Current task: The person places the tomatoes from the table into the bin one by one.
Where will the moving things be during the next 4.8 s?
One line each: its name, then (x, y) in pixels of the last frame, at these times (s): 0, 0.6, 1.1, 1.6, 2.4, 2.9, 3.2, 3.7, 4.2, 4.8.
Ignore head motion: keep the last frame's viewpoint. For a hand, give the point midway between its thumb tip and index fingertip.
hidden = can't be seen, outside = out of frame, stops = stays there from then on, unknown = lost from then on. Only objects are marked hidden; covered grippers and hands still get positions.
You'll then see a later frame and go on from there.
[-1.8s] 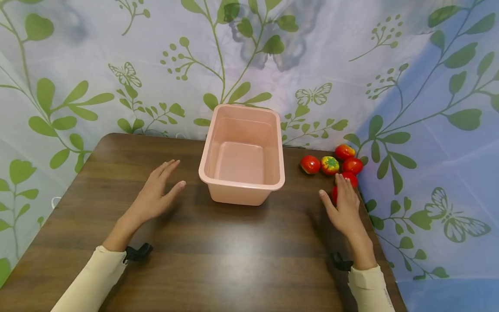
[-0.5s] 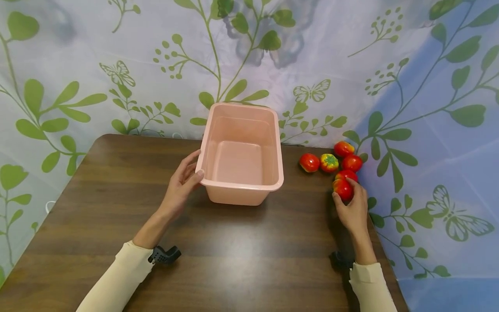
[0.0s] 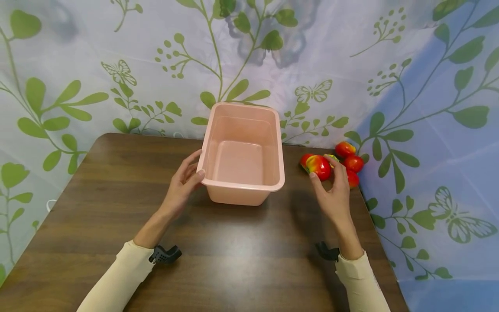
red and yellow tomato: (319, 167) (287, 161) (282, 165) (255, 144) stops
red and yellow tomato: (306, 161) (306, 161) (306, 161) (306, 161) (306, 161) (305, 162) (306, 162) (313, 156) (315, 156) (292, 158)
right hand: (322, 165) (290, 159) (282, 164) (284, 163) (313, 150) (308, 160) (308, 160) (313, 152) (316, 153) (295, 155)

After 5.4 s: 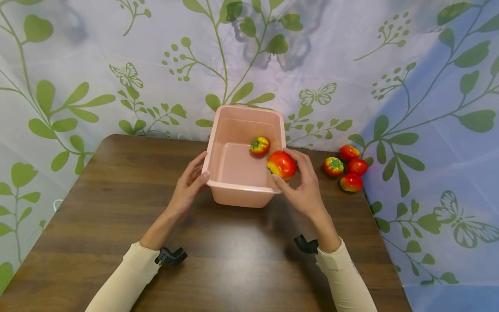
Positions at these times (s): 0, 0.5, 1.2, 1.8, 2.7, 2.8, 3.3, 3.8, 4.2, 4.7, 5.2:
red and yellow tomato: (281, 165) (238, 154) stops
red and yellow tomato: (333, 166) (333, 166) (333, 166) (333, 166) (332, 166) (332, 166) (332, 165) (337, 156) (338, 151) (321, 152) (289, 161)
right hand: (282, 164) (281, 165) (283, 167) (315, 153) (335, 163) (335, 163) (335, 163) (339, 152) (339, 146) (320, 148) (286, 159)

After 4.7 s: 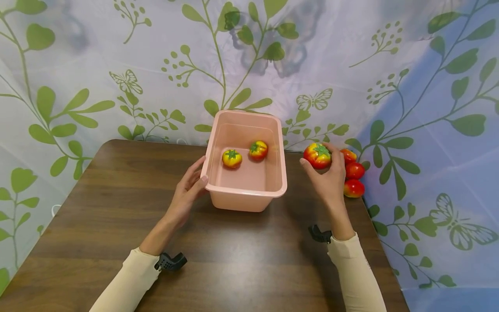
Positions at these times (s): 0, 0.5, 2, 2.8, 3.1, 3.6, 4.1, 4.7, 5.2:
red and yellow tomato: (317, 156) (286, 164) (231, 181) stops
red and yellow tomato: (353, 188) (353, 188) (353, 188) (353, 188) (353, 188) (353, 188) (351, 187) (349, 185) (355, 171)
right hand: (317, 151) (284, 162) (275, 169) (298, 164) (326, 165) (354, 176) (354, 184) (353, 184) (357, 168)

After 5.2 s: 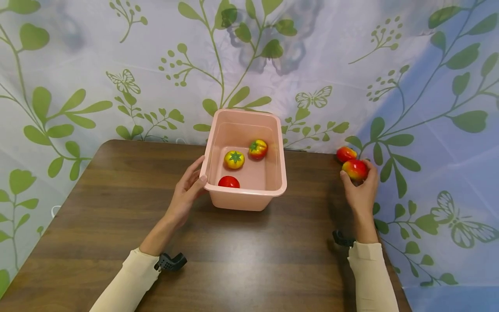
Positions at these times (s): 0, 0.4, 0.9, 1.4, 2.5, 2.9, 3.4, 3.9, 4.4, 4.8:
red and yellow tomato: (355, 170) (355, 159) (347, 156) (312, 152) (280, 161) (249, 186) stops
right hand: (358, 166) (358, 154) (351, 153) (315, 151) (282, 161) (282, 162) (285, 163) (310, 156) (354, 158) (358, 165)

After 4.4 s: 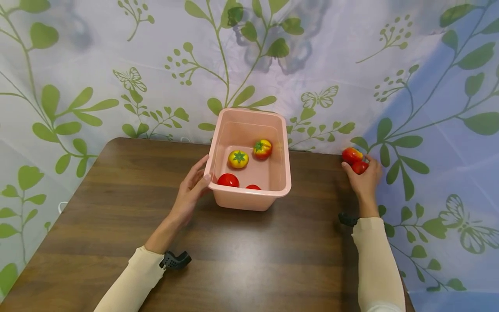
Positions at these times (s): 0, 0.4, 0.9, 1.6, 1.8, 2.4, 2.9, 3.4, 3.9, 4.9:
red and yellow tomato: (359, 167) (360, 169) (357, 171) (349, 163) (344, 165) (339, 170) (303, 163) (283, 165) (264, 184) (264, 184)
right hand: (360, 159) (363, 166) (361, 167) (354, 159) (349, 160) (344, 167) (308, 160) (287, 162) (286, 165) (328, 153)

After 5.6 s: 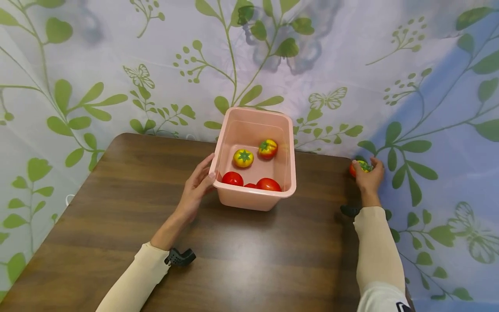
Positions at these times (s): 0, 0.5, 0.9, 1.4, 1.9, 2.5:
red and yellow tomato: (359, 168) (359, 167) (360, 162) (340, 168) (333, 173) (298, 159)
right hand: (369, 160) (365, 165) (364, 159) (344, 164) (336, 169) (300, 157)

